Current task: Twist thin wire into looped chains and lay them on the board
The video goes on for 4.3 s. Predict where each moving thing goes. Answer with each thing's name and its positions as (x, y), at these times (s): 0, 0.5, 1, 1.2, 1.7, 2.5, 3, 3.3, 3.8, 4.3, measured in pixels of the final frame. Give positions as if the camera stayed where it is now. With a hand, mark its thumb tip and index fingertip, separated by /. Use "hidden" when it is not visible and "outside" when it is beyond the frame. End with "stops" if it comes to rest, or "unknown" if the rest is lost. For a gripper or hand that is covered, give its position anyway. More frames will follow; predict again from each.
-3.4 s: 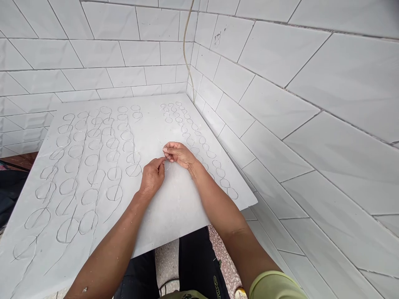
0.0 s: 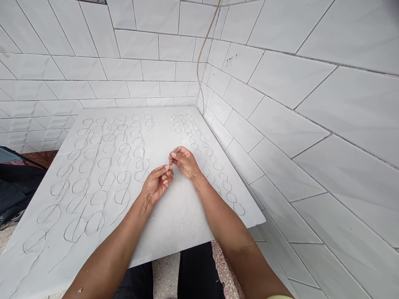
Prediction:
thin wire with loop: (171, 162) (171, 162) (168, 163) (166, 161) (167, 164) (161, 171) (164, 173) stops
left hand: (170, 167)/(171, 168) (171, 167)/(171, 168) (169, 164)/(169, 167) (168, 163)/(169, 168) (165, 161)/(169, 166) (155, 155)/(159, 160) (161, 161)/(155, 171) (163, 162)/(156, 172) (159, 161)/(156, 172) (159, 162)/(154, 173)
right hand: (172, 154)/(174, 155) (171, 152)/(172, 157) (171, 153)/(168, 159) (166, 161)/(165, 164) (168, 158)/(169, 161) (164, 171)/(165, 173) (166, 174)/(168, 175) (168, 177)/(169, 177) stops

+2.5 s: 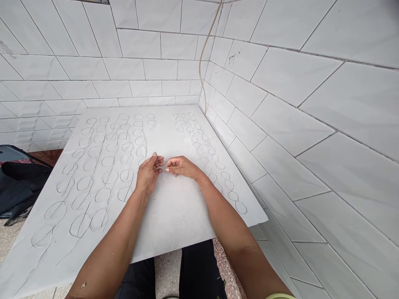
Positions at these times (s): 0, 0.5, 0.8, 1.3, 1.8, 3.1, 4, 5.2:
left hand: (158, 154)/(161, 159) (163, 159)/(157, 169) (165, 160)/(158, 171) (161, 160)/(159, 170) (161, 160)/(156, 171) (152, 157)/(152, 166) (164, 163)/(162, 172) (148, 158)/(150, 167)

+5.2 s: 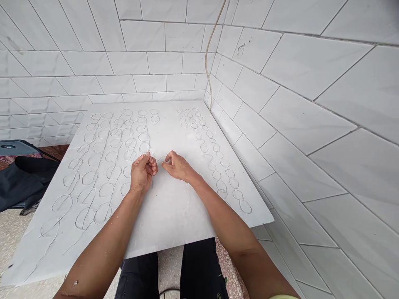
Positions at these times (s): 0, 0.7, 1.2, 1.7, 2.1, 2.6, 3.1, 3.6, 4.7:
left hand: (150, 154)/(152, 163) (157, 155)/(153, 165) (148, 151)/(147, 160) (152, 153)/(151, 162) (153, 153)/(152, 163) (155, 154)/(152, 163) (156, 158)/(151, 167) (156, 158)/(150, 167) (162, 161)/(161, 163)
right hand: (162, 164)/(167, 162) (163, 167)/(167, 164) (159, 169)/(162, 165) (158, 168)/(164, 165) (161, 167)/(163, 161) (166, 169)/(167, 162) (166, 172)/(165, 166) (161, 171)/(157, 166) (165, 156)/(165, 158)

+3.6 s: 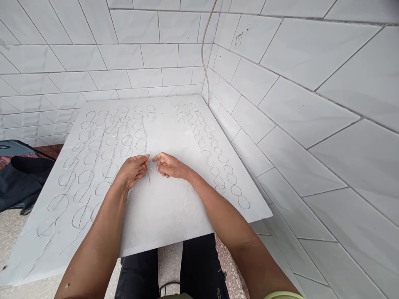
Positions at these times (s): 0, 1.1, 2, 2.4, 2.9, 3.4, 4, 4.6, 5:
thin wire with loop: (152, 164) (157, 164) (163, 161) (163, 159) (162, 157) (164, 154) stops
left hand: (151, 155)/(146, 164) (158, 158)/(158, 161) (162, 160)/(161, 163) (162, 159)/(161, 162) (155, 153)/(162, 156) (156, 153)/(164, 156) (158, 154)/(164, 156) (161, 155)/(166, 159) (162, 156)/(167, 163)
right hand: (157, 168)/(154, 163) (161, 153)/(161, 155) (164, 155)/(162, 157) (165, 152)/(164, 156) (168, 151)/(166, 155) stops

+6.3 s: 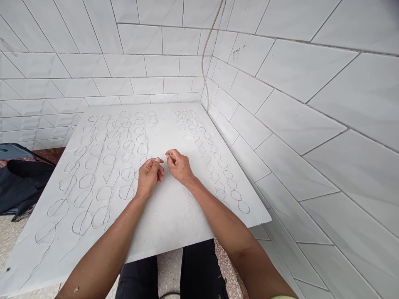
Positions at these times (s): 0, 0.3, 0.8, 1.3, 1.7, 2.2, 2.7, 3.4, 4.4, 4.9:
right hand: (169, 157)/(165, 157) (170, 154)/(167, 155) (173, 151)/(170, 153) (171, 151)/(169, 154) (172, 148)/(168, 158) (166, 151)/(166, 163) (168, 151)/(166, 164) (170, 149)/(167, 158) (171, 148)/(167, 156) (181, 144)/(169, 155)

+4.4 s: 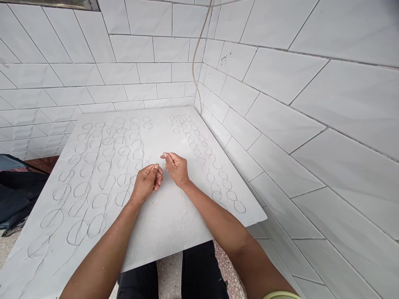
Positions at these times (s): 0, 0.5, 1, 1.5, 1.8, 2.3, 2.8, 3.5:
thin wire with loop: (161, 162) (161, 162) (160, 164) (160, 162) (160, 163) (158, 164) (159, 165) (150, 167)
left hand: (159, 165)/(162, 173) (158, 164)/(162, 173) (159, 165)/(163, 174) (157, 164)/(162, 172) (153, 163)/(159, 170) (152, 162)/(158, 169) (153, 163)/(159, 170) (146, 163)/(151, 169)
right hand: (165, 153)/(162, 160) (175, 148)/(164, 160) (166, 153)/(163, 162) (169, 150)/(161, 161) (169, 150)/(166, 162) (162, 157)/(162, 165) (161, 157)/(161, 166) (154, 168)/(155, 172)

